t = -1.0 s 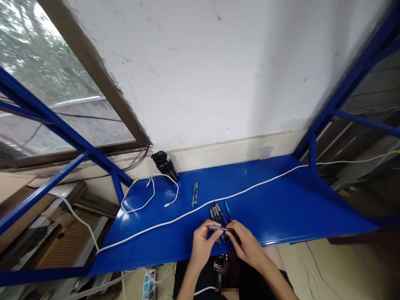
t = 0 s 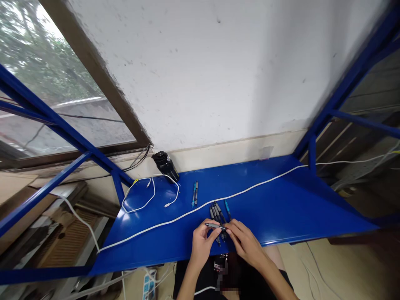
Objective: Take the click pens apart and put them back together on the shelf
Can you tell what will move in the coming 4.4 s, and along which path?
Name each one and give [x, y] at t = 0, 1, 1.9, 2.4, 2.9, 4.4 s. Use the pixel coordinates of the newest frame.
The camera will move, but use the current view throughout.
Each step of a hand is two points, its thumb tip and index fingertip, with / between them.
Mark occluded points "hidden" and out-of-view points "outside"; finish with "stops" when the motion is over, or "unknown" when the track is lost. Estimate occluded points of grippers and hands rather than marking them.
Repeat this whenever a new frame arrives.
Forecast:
gray click pen: [219, 227] [218, 229] [227, 226] [261, 225] [261, 227] [198, 193]
gray click pen: [212, 217] [212, 217] [212, 217] [212, 217] [212, 217] [192, 214]
right hand: [229, 233]/[222, 227] [229, 232]/[226, 236] [237, 220]/[234, 224] [274, 208]/[273, 226] [271, 213]/[273, 228] [218, 207]/[215, 204]

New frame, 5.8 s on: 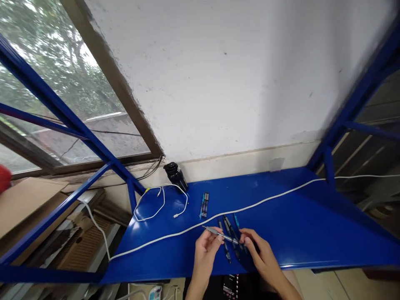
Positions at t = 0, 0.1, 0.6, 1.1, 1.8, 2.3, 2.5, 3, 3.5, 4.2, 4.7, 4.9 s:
left hand: [221, 234]/[222, 232] [223, 235]/[223, 233] [222, 234]/[224, 224] [222, 235]/[221, 235] [222, 234]/[221, 231] [226, 237]/[224, 232] [225, 235]/[225, 234] [225, 235]/[225, 236] [220, 232]/[219, 237] [209, 227]/[210, 226] [220, 232]/[220, 231] [227, 235]/[226, 234]
right hand: [244, 239]/[238, 234] [239, 241]/[234, 234] [238, 241]/[231, 238] [237, 244]/[229, 240] [237, 244]/[232, 238] [237, 245]/[231, 237] [238, 243]/[230, 236] [237, 243]/[230, 240] [239, 243]/[232, 240] [244, 243]/[230, 232] [238, 243]/[232, 232] [238, 242]/[235, 240]

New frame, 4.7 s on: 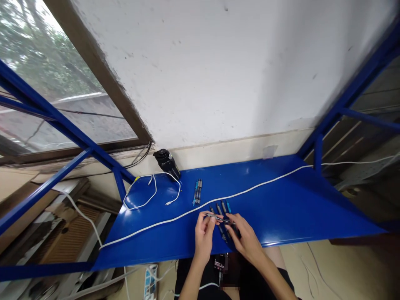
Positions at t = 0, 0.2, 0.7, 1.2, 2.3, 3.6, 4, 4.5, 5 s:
gray click pen: [219, 219] [221, 219] [221, 219] [220, 219] [221, 221] [267, 208] [262, 211] [222, 189] [202, 191]
gray click pen: [219, 225] [219, 225] [219, 225] [219, 225] [219, 225] [219, 225] [219, 225] [214, 222] [198, 233]
left hand: [214, 217]/[214, 216] [220, 220]/[220, 219] [220, 221]/[221, 219] [220, 221]/[222, 219] [220, 221]/[222, 221] [219, 219]/[222, 220] [221, 219]/[223, 220] [213, 227]/[214, 216] [197, 235]/[194, 222]
right hand: [230, 226]/[225, 217] [231, 225]/[228, 223] [231, 226]/[224, 223] [231, 226]/[226, 227] [230, 227]/[227, 232] [286, 200]/[284, 214] [281, 197]/[277, 208] [217, 196]/[216, 190] [207, 200]/[204, 196]

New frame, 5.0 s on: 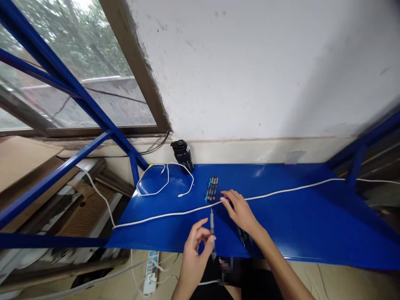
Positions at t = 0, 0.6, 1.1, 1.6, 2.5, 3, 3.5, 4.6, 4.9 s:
gray click pen: [212, 233] [234, 223] [236, 223] [235, 224] [237, 223] [237, 225] [237, 225] [235, 221] [234, 219]
left hand: [211, 235]/[208, 221] [242, 228]/[242, 225] [233, 221]/[236, 220] [233, 222]/[234, 224] [233, 222]/[232, 220] [235, 222]/[234, 222] [236, 223]/[235, 224] [226, 215]/[227, 220] [219, 213]/[221, 213]
right hand: [222, 199]/[219, 194] [245, 231]/[240, 221] [247, 231]/[237, 224] [248, 234]/[238, 228] [247, 231]/[242, 228] [247, 231]/[242, 226] [248, 231]/[242, 228] [253, 230]/[240, 220] [257, 228]/[243, 218]

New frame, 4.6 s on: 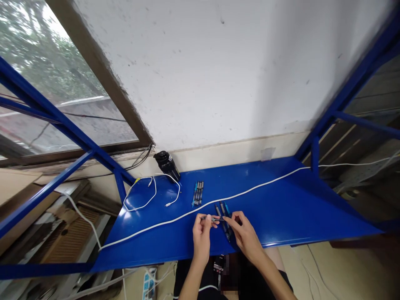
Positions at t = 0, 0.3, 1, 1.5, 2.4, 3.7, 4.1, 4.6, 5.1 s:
left hand: [209, 215]/[211, 219] [203, 214]/[206, 214] [209, 215]/[211, 216] [216, 218]/[217, 218] [223, 224]/[222, 223] stops
right hand: [235, 224]/[223, 218] [239, 222]/[226, 215] [235, 224]/[225, 215] [231, 225]/[227, 223] [230, 228]/[224, 223] [230, 228]/[223, 222] [229, 229]/[224, 224] [229, 229]/[224, 232] [229, 228]/[227, 232]

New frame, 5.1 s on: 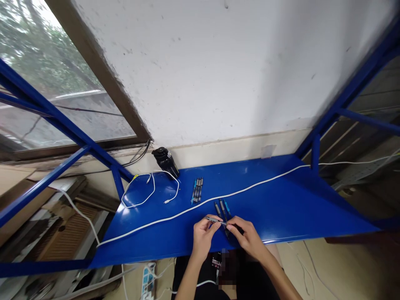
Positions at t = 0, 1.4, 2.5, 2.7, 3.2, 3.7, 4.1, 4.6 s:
gray click pen: [219, 222] [265, 218] [217, 189] [209, 188] [203, 190] stops
left hand: [220, 221]/[221, 221] [216, 217]/[221, 222] [225, 224]/[230, 224] [224, 224]/[229, 225] [221, 222]/[227, 220] [216, 222]/[219, 210] [213, 224]/[214, 214] [224, 227]/[223, 224]
right hand: [228, 226]/[226, 229] [281, 211]/[282, 221] [212, 193]/[210, 185] [206, 195]/[204, 188] [224, 209]/[221, 202] [231, 218]/[230, 210] [234, 217]/[231, 211] [234, 220]/[231, 213]

